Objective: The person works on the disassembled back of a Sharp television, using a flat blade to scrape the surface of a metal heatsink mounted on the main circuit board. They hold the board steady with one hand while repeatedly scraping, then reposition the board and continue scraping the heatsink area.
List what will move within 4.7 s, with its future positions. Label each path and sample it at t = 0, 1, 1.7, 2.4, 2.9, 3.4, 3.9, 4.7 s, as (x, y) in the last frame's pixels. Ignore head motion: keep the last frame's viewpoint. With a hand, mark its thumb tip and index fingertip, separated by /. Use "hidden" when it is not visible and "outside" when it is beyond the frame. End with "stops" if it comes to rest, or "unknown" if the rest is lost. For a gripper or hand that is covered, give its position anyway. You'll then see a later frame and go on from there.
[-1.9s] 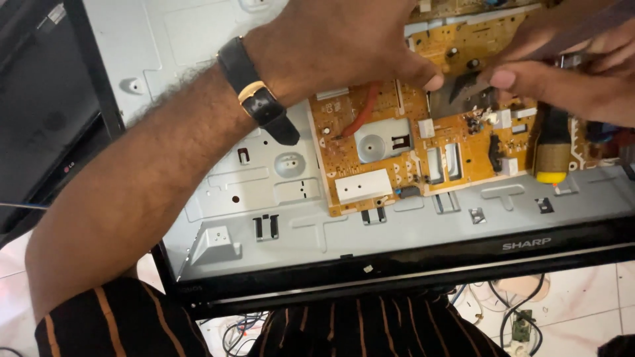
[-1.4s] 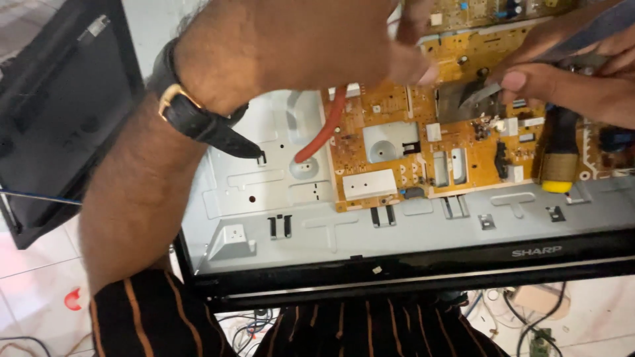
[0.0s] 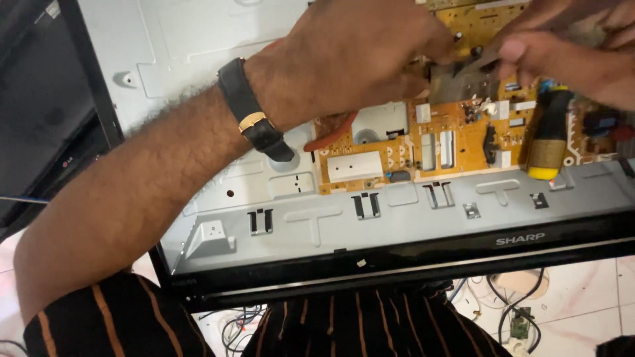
flat metal scraping blade: (541, 32) (542, 41) (532, 44) (535, 51) (542, 43) (543, 45) (567, 1) (594, 38)
right hand: (508, 46)/(507, 74) (491, 66)/(494, 76) (485, 79)/(483, 82) (481, 90)/(483, 88) (492, 72)/(492, 77) (492, 79)/(493, 77) (546, 30)/(523, 4) (570, 87)/(517, 51)

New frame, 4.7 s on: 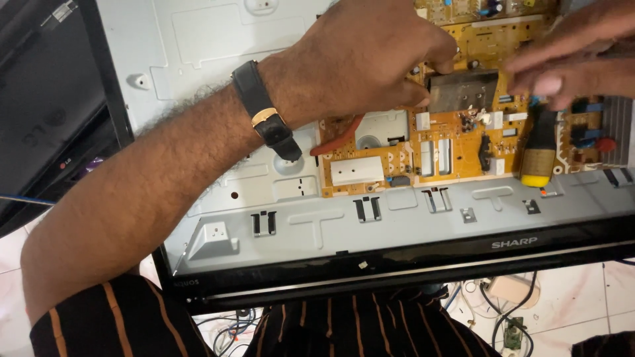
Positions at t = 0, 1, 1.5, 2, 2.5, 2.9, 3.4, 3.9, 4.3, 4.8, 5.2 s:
flat metal scraping blade: (575, 55) (559, 58) (554, 67) (546, 75) (546, 74) (545, 68) (545, 69) (548, 70) (544, 76) stops
right hand: (555, 100)/(506, 66) (525, 86)/(493, 78) (528, 90)/(492, 85) (516, 90)/(482, 93) (521, 92)/(488, 90) (513, 93)/(489, 87) (514, 95)/(487, 85) (513, 93)/(486, 88) (513, 92)/(488, 90) (508, 99)/(486, 92) (514, 90)/(486, 91)

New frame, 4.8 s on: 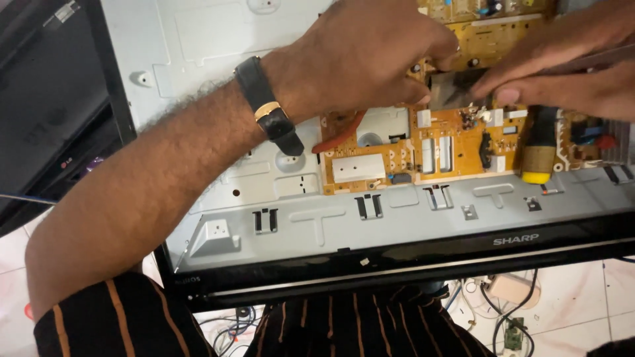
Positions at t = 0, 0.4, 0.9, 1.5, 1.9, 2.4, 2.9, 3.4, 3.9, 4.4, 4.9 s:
flat metal scraping blade: (549, 71) (551, 71) (559, 60) (558, 58) (558, 50) (559, 51) (555, 57) (550, 61) (558, 49) (554, 59) (543, 73)
right hand: (512, 95)/(491, 87) (519, 86)/(489, 87) (528, 84)/(498, 82) (521, 85)/(488, 85) (522, 79)/(493, 76) (541, 82)/(499, 64) (531, 75)/(493, 67) (524, 83)/(494, 76) (525, 81)/(501, 70) (523, 82)/(493, 73) (516, 90)/(481, 83)

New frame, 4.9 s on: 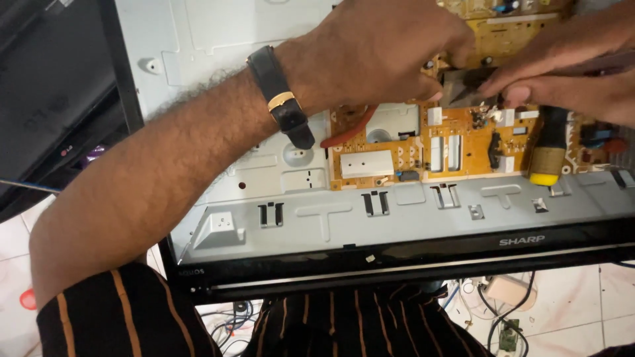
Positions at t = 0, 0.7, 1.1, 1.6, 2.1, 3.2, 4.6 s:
right hand: (523, 90)/(487, 82) (517, 101)/(489, 96) (531, 88)/(497, 76) (521, 94)/(487, 85) (519, 92)/(494, 84) (528, 89)/(501, 85) (527, 92)/(499, 92)

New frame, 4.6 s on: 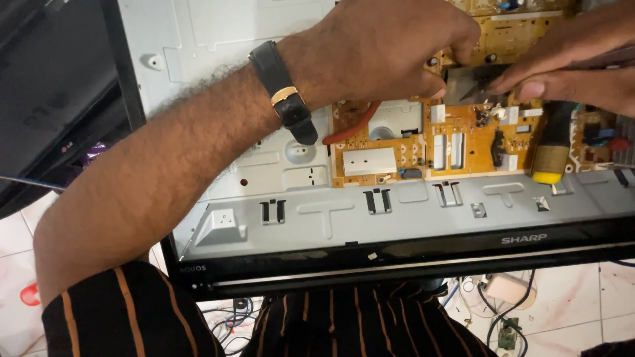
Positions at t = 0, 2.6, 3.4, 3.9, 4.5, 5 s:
flat metal scraping blade: (558, 69) (548, 78) (571, 47) (577, 39) (576, 45) (572, 44)
right hand: (529, 92)/(501, 92) (515, 100)/(487, 96) (539, 68)/(515, 58) (543, 59)/(518, 50) (544, 57)/(517, 58) (539, 62)/(511, 59)

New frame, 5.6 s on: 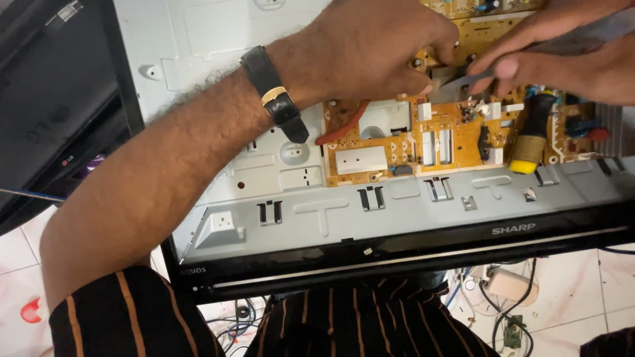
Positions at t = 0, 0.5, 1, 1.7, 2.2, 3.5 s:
flat metal scraping blade: (538, 52) (538, 46) (539, 41) (544, 40) (544, 44) (555, 20)
right hand: (506, 69)/(481, 66) (505, 64)/(480, 59) (508, 58)/(484, 49) (509, 60)/(482, 47) (507, 65)/(482, 52) (524, 38)/(503, 35)

